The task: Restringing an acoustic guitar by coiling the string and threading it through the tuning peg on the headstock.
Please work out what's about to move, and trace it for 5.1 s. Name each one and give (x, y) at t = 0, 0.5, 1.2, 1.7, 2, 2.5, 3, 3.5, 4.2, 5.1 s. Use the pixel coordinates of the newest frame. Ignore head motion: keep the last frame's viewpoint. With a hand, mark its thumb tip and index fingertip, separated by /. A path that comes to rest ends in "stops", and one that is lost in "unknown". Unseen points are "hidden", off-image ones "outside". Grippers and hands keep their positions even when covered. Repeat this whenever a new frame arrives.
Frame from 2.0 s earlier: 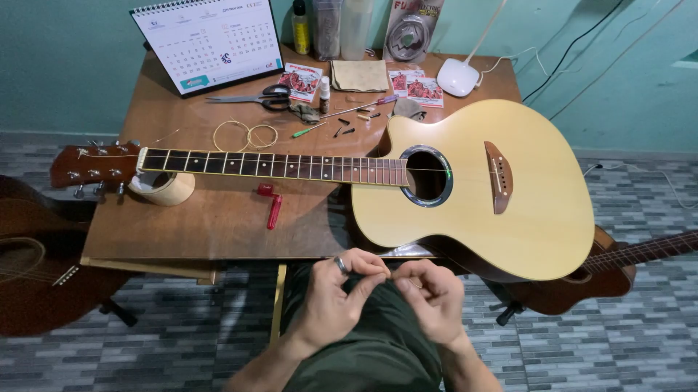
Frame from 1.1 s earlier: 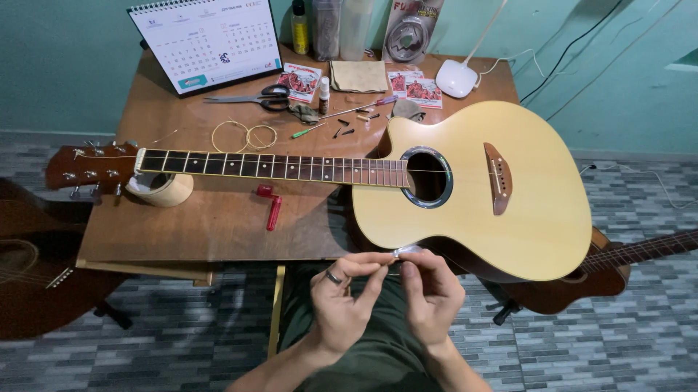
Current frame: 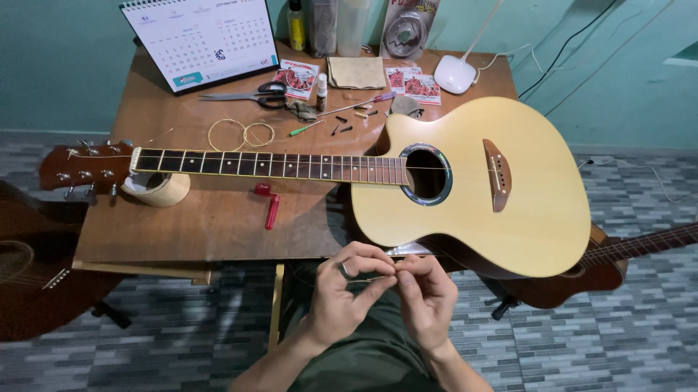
coiled bronze guitar string: (390, 272) (395, 280) (386, 281) (382, 277) (390, 279) (397, 282) (406, 274) (391, 274) (393, 257) (392, 264)
left hand: (397, 277)/(392, 272) (389, 281)/(383, 284) (378, 272)/(370, 274) (381, 271)/(372, 275) (385, 274)/(377, 277) (387, 277)/(382, 281) (400, 276)/(394, 269) (393, 271)/(392, 273) (393, 261)/(389, 264) (391, 268)/(387, 269)
right hand: (405, 274)/(399, 273) (405, 282)/(411, 276) (402, 283)/(406, 279) (391, 287)/(389, 287) (397, 281)/(402, 279) (395, 284)/(414, 279) (422, 274)/(423, 270) (401, 275)/(391, 282) (402, 250)/(403, 259) (396, 266)/(395, 270)

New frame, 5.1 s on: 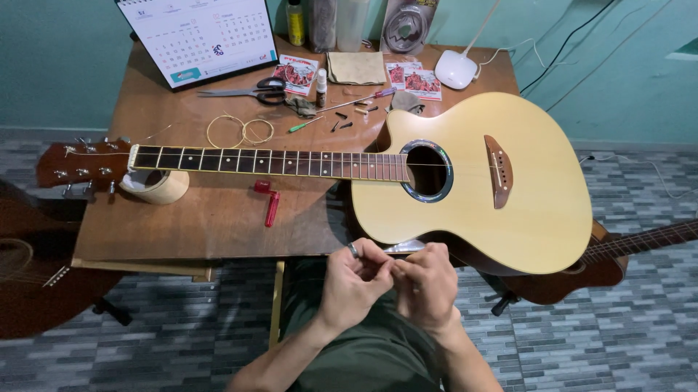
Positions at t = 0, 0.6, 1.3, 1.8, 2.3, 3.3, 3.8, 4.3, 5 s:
coiled bronze guitar string: (394, 262) (353, 264) (352, 266) (361, 250) (367, 260) (372, 264) (377, 263) (376, 273) (377, 276)
left hand: (393, 266)/(388, 267) (315, 235)/(316, 256) (349, 234)/(353, 252) (358, 237)/(359, 249) (352, 241)/(348, 265) (365, 246)/(360, 274) (370, 259)/(371, 264) (368, 262)/(368, 274) (373, 271)/(373, 280)
right hand: (398, 265)/(397, 268) (417, 237)/(407, 251) (368, 247)/(359, 228) (369, 249)/(356, 243) (394, 252)/(405, 225) (380, 262)/(383, 250) (392, 253)/(390, 253) (386, 266)/(382, 276) (383, 268)/(384, 277)

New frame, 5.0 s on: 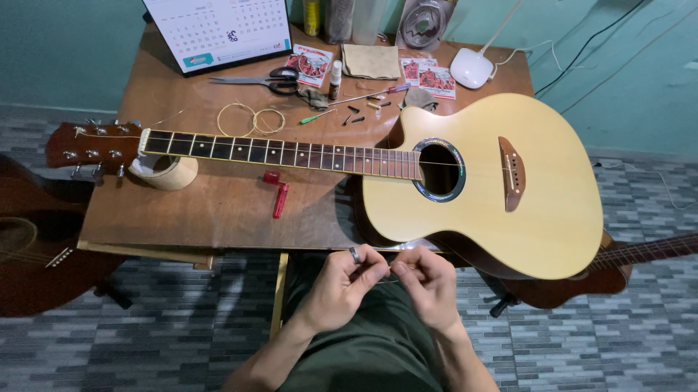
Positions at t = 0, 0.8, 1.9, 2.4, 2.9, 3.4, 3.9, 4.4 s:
left hand: (386, 268)/(385, 276) (383, 261)/(389, 269) (381, 256)/(386, 261) (383, 265)/(382, 273) (381, 257)/(380, 264) (378, 253)/(380, 258) (381, 255)/(383, 261) (389, 261)/(389, 254)
right hand: (396, 264)/(396, 273) (404, 258)/(394, 260) (396, 263)/(395, 256) (394, 271)/(395, 271) (415, 252)/(405, 245) (396, 275)/(386, 291) (405, 270)/(406, 255) (405, 260)/(398, 253)

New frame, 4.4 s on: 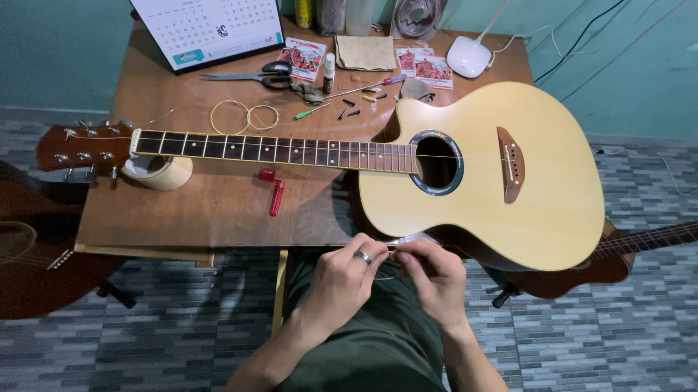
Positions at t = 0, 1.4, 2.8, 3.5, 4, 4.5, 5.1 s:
coiled bronze guitar string: (390, 261) (386, 252) (389, 259) (326, 238) (362, 244) (370, 261) (365, 258)
left hand: (385, 256)/(385, 250) (375, 239)/(386, 255) (380, 248)/(385, 268) (288, 211)/(300, 226) (329, 220)/(339, 235) (361, 235)/(359, 257) (343, 222)/(338, 243)
right hand: (402, 255)/(395, 248) (398, 241)/(396, 233) (399, 252)/(399, 246) (395, 273)/(409, 283) (353, 265)/(351, 256) (391, 230)/(377, 227) (384, 234)/(375, 243)

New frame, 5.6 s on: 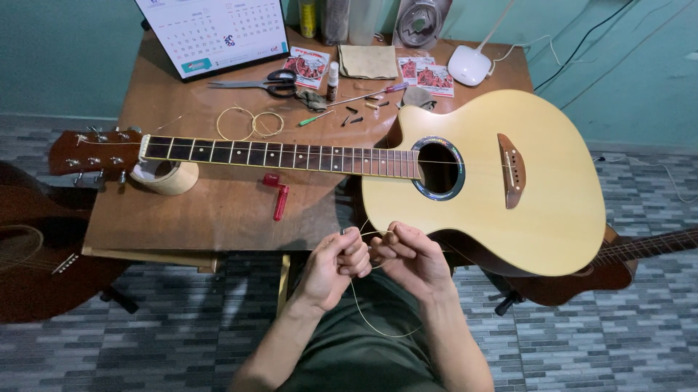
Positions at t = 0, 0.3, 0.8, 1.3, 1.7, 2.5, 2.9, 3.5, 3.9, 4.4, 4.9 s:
coiled bronze guitar string: (369, 261) (367, 259) (366, 251) (372, 251) (382, 249) (385, 247) (380, 250) (385, 252) (381, 250) (380, 244) (379, 244)
left hand: (355, 234)/(342, 253) (353, 226)/(342, 245) (358, 239)/(361, 257) (369, 247)/(365, 265) (370, 241)/(385, 248) (370, 237)/(381, 241) (368, 234)/(379, 246) (384, 249)/(393, 249) (374, 237)/(378, 223) (375, 234)/(382, 224) (376, 237)/(382, 234)
right hand: (395, 227)/(389, 238) (394, 229)/(382, 236) (376, 239)/(371, 233) (374, 246)/(371, 238) (387, 240)/(393, 234) (396, 248)/(393, 246) (393, 246)/(387, 245) (400, 233)/(392, 231) (404, 236)/(388, 229) (385, 234)/(383, 231) (384, 229)/(389, 233)

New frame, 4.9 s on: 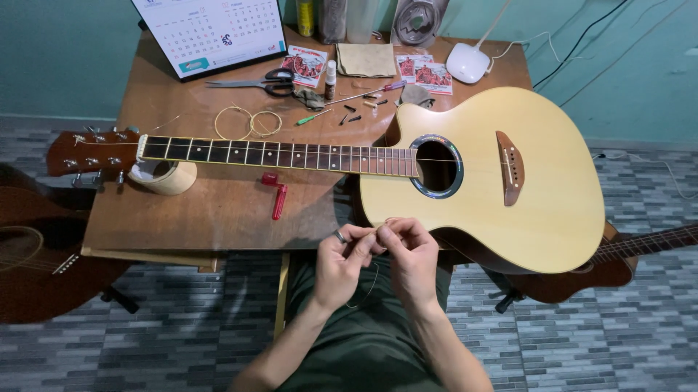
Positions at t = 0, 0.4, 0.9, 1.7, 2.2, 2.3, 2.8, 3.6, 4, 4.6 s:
coiled bronze guitar string: (376, 242) (373, 244) (372, 243) (374, 250) (377, 246) (379, 245) (382, 249) (389, 265) (365, 243) (358, 216)
left hand: (373, 235)/(379, 232) (365, 232)/(368, 228) (359, 225)/(366, 223) (370, 235)/(373, 235) (371, 234)/(376, 233) (373, 235)/(378, 233) (376, 240)/(381, 239) (383, 254)/(386, 270) (332, 215)/(342, 248) (353, 222)/(366, 240)
right hand: (381, 227)/(386, 231) (379, 230)/(381, 225) (380, 231)/(371, 229) (385, 235)/(383, 234) (380, 233)/(384, 234) (385, 228)/(387, 231) (390, 235)/(389, 233) (406, 258)/(396, 246) (381, 254)/(373, 254) (369, 224)/(362, 213)

